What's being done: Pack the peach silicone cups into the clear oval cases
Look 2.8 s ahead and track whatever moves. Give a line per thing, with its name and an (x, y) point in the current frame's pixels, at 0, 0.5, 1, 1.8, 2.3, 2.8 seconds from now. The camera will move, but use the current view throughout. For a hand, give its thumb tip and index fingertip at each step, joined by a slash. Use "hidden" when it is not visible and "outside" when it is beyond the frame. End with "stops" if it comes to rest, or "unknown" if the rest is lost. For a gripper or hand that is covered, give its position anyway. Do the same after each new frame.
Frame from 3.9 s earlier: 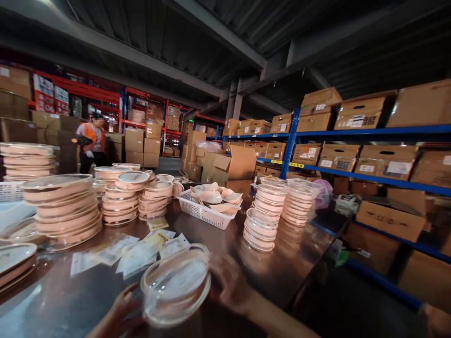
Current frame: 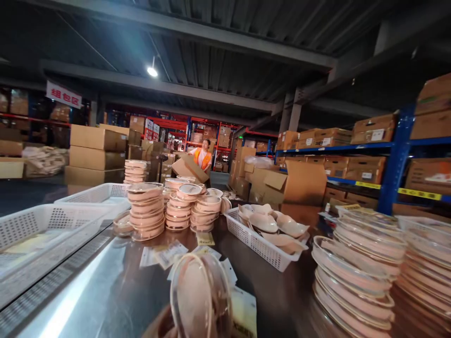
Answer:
clear oval case: hidden (187, 312) (189, 301) (173, 331) (178, 331) (139, 274)
pair of peach silicone cups: hidden (189, 312) (189, 299) (173, 328) (184, 325) (214, 274)

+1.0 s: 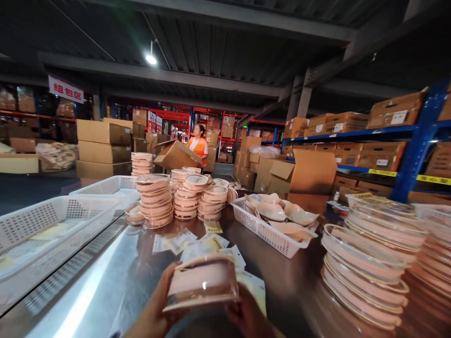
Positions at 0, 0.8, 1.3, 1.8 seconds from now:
clear oval case: (202, 284) (189, 309) (194, 309) (154, 259)
pair of peach silicone cups: (202, 282) (189, 306) (199, 304) (225, 259)
left hand: (181, 296)/(183, 265) (170, 270)/(177, 268) (154, 306)/(166, 285) (140, 243)/(136, 240)
right hand: (231, 274)/(229, 298) (211, 299)/(213, 302) (211, 329)/(211, 318) (236, 266)/(241, 275)

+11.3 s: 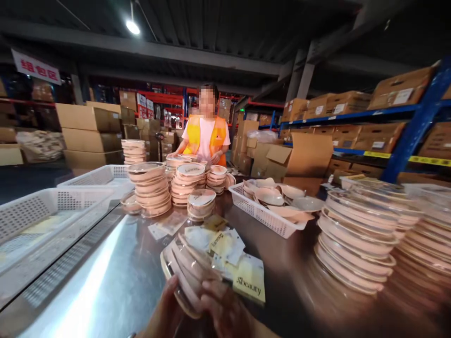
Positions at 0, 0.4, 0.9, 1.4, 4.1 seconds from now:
clear oval case: (189, 273) (184, 278) (207, 295) (161, 251) (159, 247)
pair of peach silicone cups: (189, 275) (184, 282) (205, 308) (214, 276) (230, 310)
left hand: (172, 273)/(194, 267) (163, 276)/(187, 265) (177, 287)/(200, 283) (181, 265)/(193, 258) (159, 255)/(143, 241)
right hand: (209, 317)/(198, 304) (226, 288)/(218, 279) (231, 299)/(216, 289) (235, 262)/(231, 256) (225, 308)/(233, 313)

